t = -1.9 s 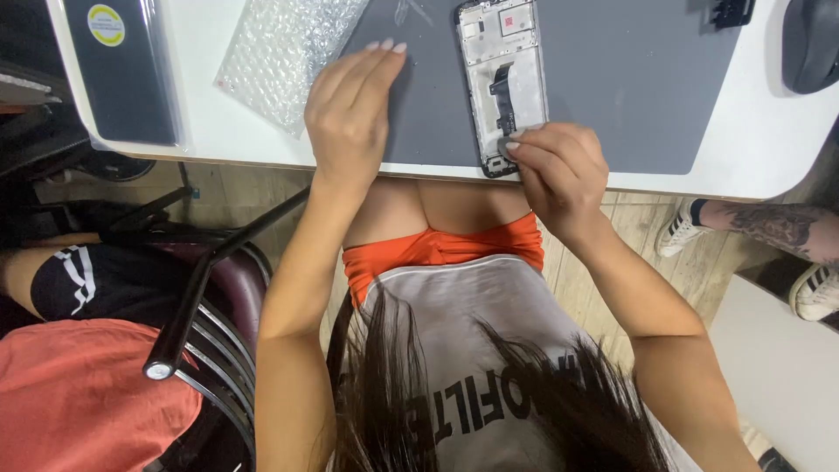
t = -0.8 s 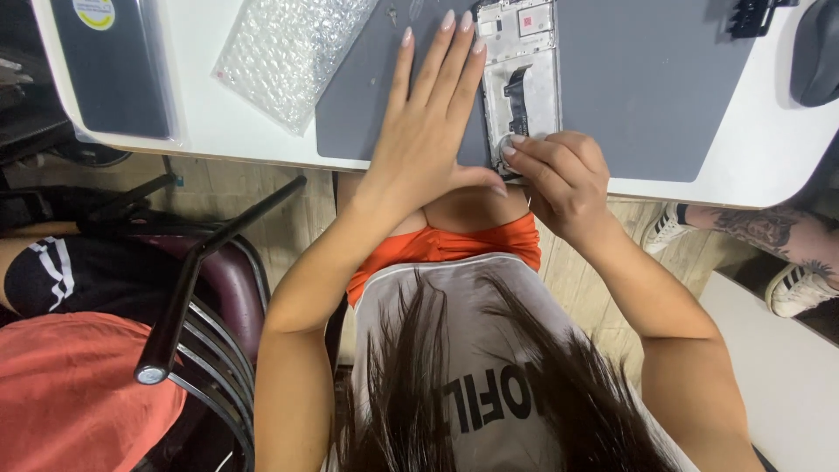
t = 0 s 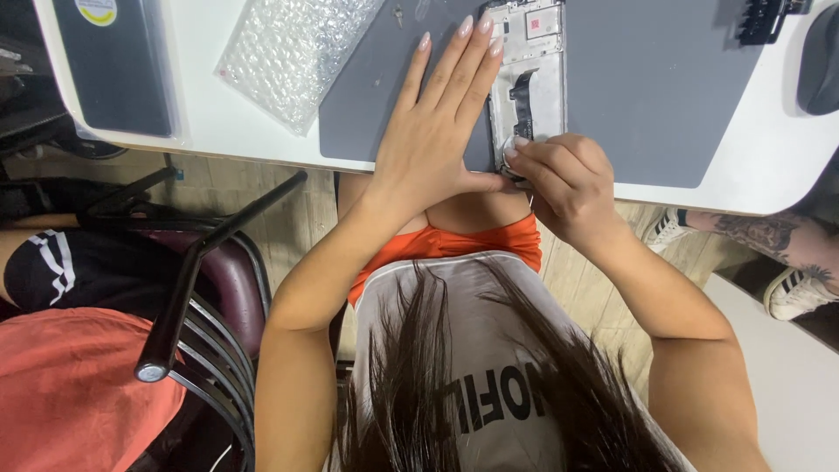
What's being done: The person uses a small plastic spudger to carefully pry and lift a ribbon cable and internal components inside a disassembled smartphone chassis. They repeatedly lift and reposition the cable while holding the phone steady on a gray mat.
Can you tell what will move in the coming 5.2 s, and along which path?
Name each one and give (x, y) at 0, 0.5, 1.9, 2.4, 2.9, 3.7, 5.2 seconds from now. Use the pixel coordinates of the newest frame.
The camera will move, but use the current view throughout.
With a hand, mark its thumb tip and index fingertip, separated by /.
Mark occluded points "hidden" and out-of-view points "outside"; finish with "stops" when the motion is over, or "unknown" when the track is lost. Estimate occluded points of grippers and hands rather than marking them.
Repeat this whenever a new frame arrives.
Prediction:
small silvery pry pick: (511, 147) (511, 153) (507, 150) (507, 150) (514, 149) (509, 150) (537, 164)
left hand: (512, 185)/(500, 46) (509, 183)/(500, 50) (516, 183)/(502, 52) (521, 186)/(502, 52) (519, 193)/(501, 54) (522, 192)/(503, 55) (513, 145)/(507, 135)
right hand: (516, 171)/(511, 155) (511, 172)/(507, 159) (520, 168)/(508, 158) (523, 169)/(508, 158) (535, 178)/(513, 156) (525, 166)/(508, 157) (553, 186)/(537, 177)

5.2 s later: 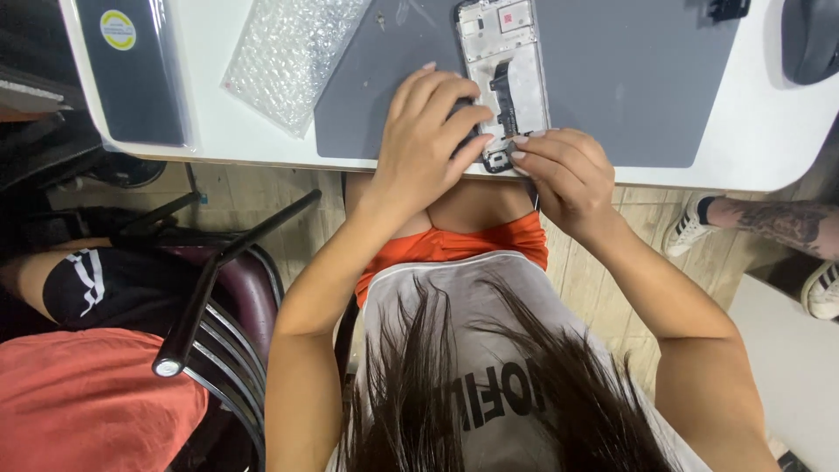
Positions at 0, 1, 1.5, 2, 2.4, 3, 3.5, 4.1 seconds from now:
small silvery pry pick: (516, 144) (515, 143) (504, 144) (499, 142) (497, 139) (500, 140) (500, 141) (493, 135)
left hand: (492, 128)/(485, 118) (481, 115)/(493, 117) (481, 105)/(484, 101) (494, 116)/(481, 132) (485, 113)/(469, 128) (486, 118)/(475, 124) (491, 112)/(480, 122) (483, 114)/(481, 120)
right hand: (533, 164)/(518, 158) (529, 158)/(516, 158) (527, 156)/(502, 151) (521, 158)/(505, 151) (514, 157)/(502, 149) (520, 153)/(504, 147) (516, 158)/(503, 149) (518, 150)/(493, 143)

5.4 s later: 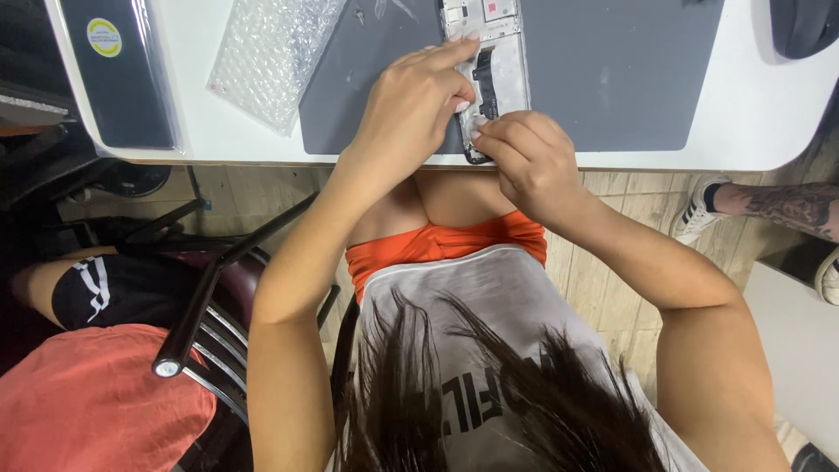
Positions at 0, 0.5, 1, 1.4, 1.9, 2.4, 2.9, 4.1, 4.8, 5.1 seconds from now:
left hand: (455, 92)/(466, 103) (456, 91)/(467, 102) (458, 102)/(468, 113) (468, 107)/(466, 113) (467, 89)/(470, 98) (466, 102)/(467, 114) (474, 105)/(466, 114) (450, 95)/(463, 106) stops

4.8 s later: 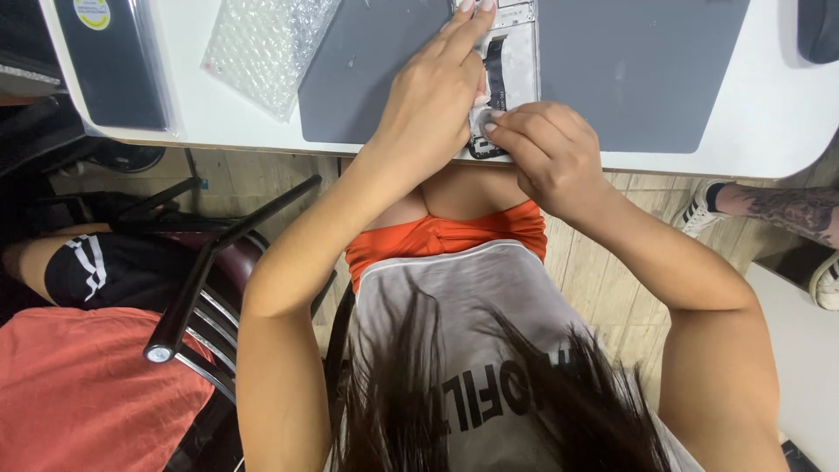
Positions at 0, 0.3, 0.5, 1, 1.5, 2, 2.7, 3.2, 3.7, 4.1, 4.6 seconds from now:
small silvery pry pick: (486, 121) (486, 120) (489, 120) (508, 121) (587, 37) (583, 44) (583, 44) (583, 44) (578, 46) (578, 47) (592, 55)
left hand: (459, 89)/(473, 95) (459, 89)/(473, 95) (473, 78)/(472, 79) (480, 92)/(475, 104) (477, 80)/(476, 90) (473, 64)/(477, 74) (422, 11)/(418, 20) (367, 28)/(370, 25) (362, 54)/(367, 36) outside/(342, 31) outside
right hand: (521, 131)/(493, 128) (517, 131)/(492, 128) (520, 131)/(493, 128) (524, 135)/(506, 126) (539, 105)/(548, 58) (500, 137)/(514, 100) (516, 125)/(516, 100) (521, 112)/(520, 103) (558, 58)/(587, 25) (552, 58)/(588, 29) (553, 55)/(598, 45)

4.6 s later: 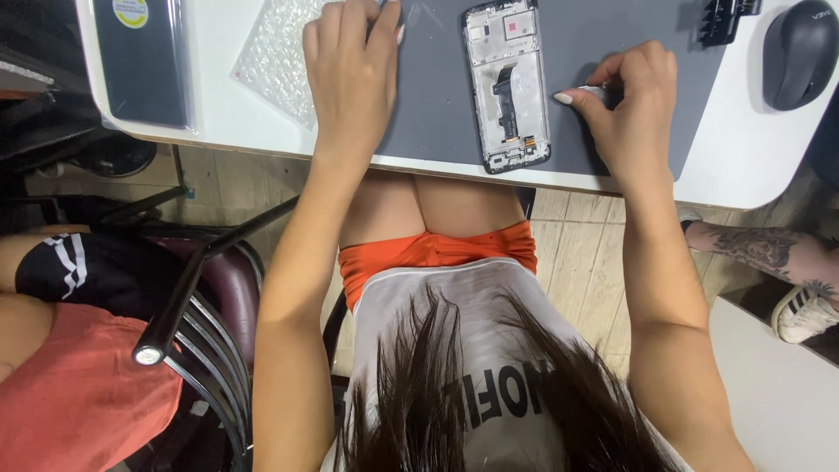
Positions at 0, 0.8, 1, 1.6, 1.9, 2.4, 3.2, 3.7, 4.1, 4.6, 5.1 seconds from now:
small silvery pry pick: (591, 92) (585, 110) (534, 120) (489, 134) (489, 126) (489, 127) (487, 129) (490, 126) (492, 130) (493, 127) (494, 123)
left hand: (382, 20)/(395, 0) (382, 38)/(389, 30) (437, 79)/(417, 63) (497, 171)/(478, 60) (501, 169)/(477, 60) (492, 167)/(479, 61) stops
right hand: (557, 89)/(597, 83) (574, 106)/(595, 109) (554, 122)/(546, 123) (501, 151)/(488, 137) (494, 141)/(491, 134) (498, 138)/(488, 135) (493, 142)/(488, 136) (501, 139)/(491, 137) (506, 144)/(493, 140) (506, 136)/(494, 137) (504, 129)/(494, 133)

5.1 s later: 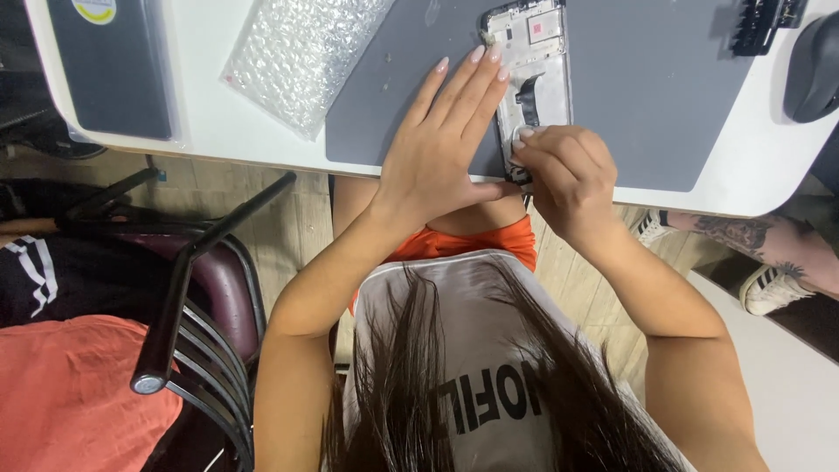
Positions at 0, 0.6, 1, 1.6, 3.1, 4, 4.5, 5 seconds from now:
right hand: (530, 147)/(519, 151) (527, 154)/(514, 156) (539, 164)/(520, 164) (533, 159)/(515, 158) (531, 153)/(519, 159) stops

